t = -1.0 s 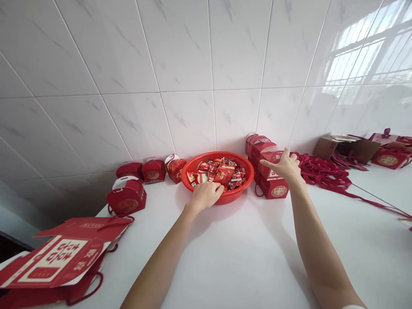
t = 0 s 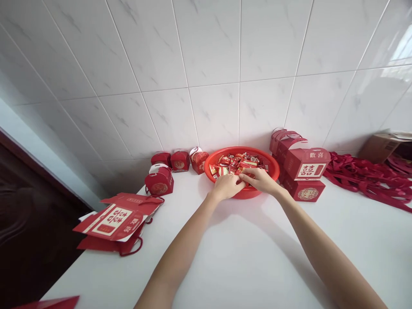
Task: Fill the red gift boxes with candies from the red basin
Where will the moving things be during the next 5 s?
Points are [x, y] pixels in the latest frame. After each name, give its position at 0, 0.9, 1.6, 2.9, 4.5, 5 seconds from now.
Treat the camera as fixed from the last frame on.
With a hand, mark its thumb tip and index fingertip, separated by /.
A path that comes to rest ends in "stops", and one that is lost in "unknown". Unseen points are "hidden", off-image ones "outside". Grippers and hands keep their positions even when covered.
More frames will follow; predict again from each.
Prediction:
red gift box with gold emblem and cord handle: [180, 160] [180, 160] [182, 159] [256, 198] [250, 229] [255, 222]
left hand: [243, 182]/[239, 189] [240, 180]/[244, 177] [196, 149]/[193, 146] [233, 183]/[246, 187] [238, 238]/[242, 219] [243, 240]/[242, 229]
right hand: [239, 175]/[243, 182] [239, 174]/[244, 185] [236, 173]/[245, 184] [274, 201]/[276, 214] [257, 218]/[260, 230] [266, 206]/[253, 201]

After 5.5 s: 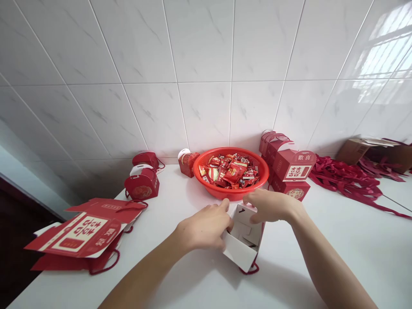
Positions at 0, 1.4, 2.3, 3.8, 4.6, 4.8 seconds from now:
red gift box with gold emblem and cord handle: [243, 236] [246, 223] stops
left hand: [222, 250]/[228, 240] [233, 192]/[238, 194] [239, 193]/[242, 192] [236, 174]/[241, 157] [230, 167]/[236, 156] [229, 170]/[238, 157]
right hand: [255, 220]/[250, 214] [242, 174]/[242, 172] [238, 170]/[242, 179] [236, 172]/[238, 168] [245, 162]/[248, 163] [245, 162]/[247, 163]

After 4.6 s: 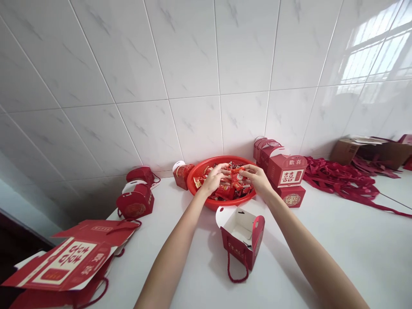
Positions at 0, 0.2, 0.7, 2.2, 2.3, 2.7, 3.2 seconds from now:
handful of red wrapped candies: hidden hidden hidden [238, 173] [238, 175] [239, 173] [240, 234]
left hand: [224, 176]/[230, 165] [223, 179]/[231, 165] [226, 184]/[232, 160] [243, 183]/[240, 184] [244, 184]/[242, 182] [235, 192]/[237, 191] [230, 191]/[231, 192]
right hand: [237, 170]/[241, 171] [237, 170]/[239, 171] [233, 174]/[237, 176] [235, 172]/[239, 169] [234, 173]/[238, 171] [235, 174]/[243, 175] [225, 203]/[232, 200]

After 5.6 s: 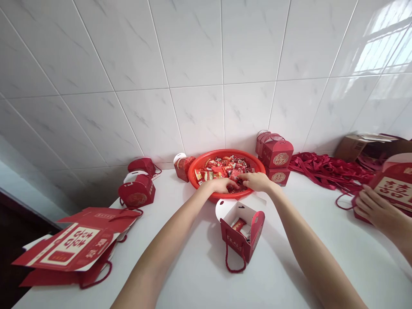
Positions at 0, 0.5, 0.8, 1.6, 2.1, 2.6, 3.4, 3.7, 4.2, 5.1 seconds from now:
red gift box with gold emblem and cord handle: [241, 229] [241, 229] [241, 229] [241, 229] [240, 229] [243, 248] [253, 252] [250, 249] [243, 232] [283, 186]
left hand: [226, 195]/[242, 190] [232, 181]/[242, 174] [231, 172]/[236, 167] [227, 214]/[230, 205] [221, 247]/[225, 216] unknown
right hand: [243, 182]/[235, 177] [245, 179]/[236, 167] [245, 178]/[242, 158] [242, 178]/[235, 167] [255, 207]/[258, 200] [255, 257]/[231, 213] [257, 237]/[252, 219] [251, 243]/[251, 228] [241, 238]/[243, 217] [275, 175]/[282, 178]

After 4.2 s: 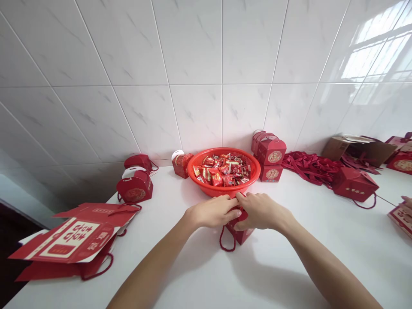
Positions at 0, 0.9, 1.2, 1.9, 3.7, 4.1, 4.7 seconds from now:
red gift box with gold emblem and cord handle: [241, 222] [276, 181] [276, 181] hidden [300, 183] stops
red gift box with gold emblem and gold lettering: [135, 185] [135, 185] [135, 185] [135, 185] [135, 185] [133, 188] [201, 176]
left hand: [241, 211]/[240, 214] [229, 185]/[219, 197] stops
right hand: [239, 227]/[240, 208] [269, 172]/[275, 175] [269, 174]/[276, 170] unknown

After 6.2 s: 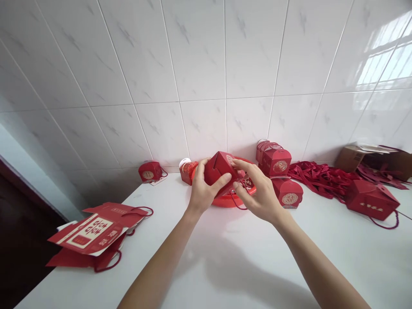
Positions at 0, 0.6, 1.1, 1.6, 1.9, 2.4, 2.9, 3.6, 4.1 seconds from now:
red gift box with gold emblem and gold lettering: [221, 173] [226, 178] [236, 172] [233, 171] [227, 180] [220, 192] [229, 188] [237, 190] [229, 184]
left hand: [228, 174]/[216, 160] [200, 180]/[206, 163] [208, 174]/[209, 166] [208, 175]/[215, 173] [205, 175]/[203, 182] [199, 175]/[198, 175] [210, 174]/[204, 184] [216, 178]/[223, 179] [220, 185]/[232, 173]
right hand: [235, 182]/[230, 162] [238, 169]/[241, 169] [248, 165]/[254, 170] [226, 193]/[226, 204] [222, 205]/[218, 215] [219, 225]/[236, 232] [225, 209]/[235, 215] [237, 175]/[237, 195] [234, 176]/[223, 175]

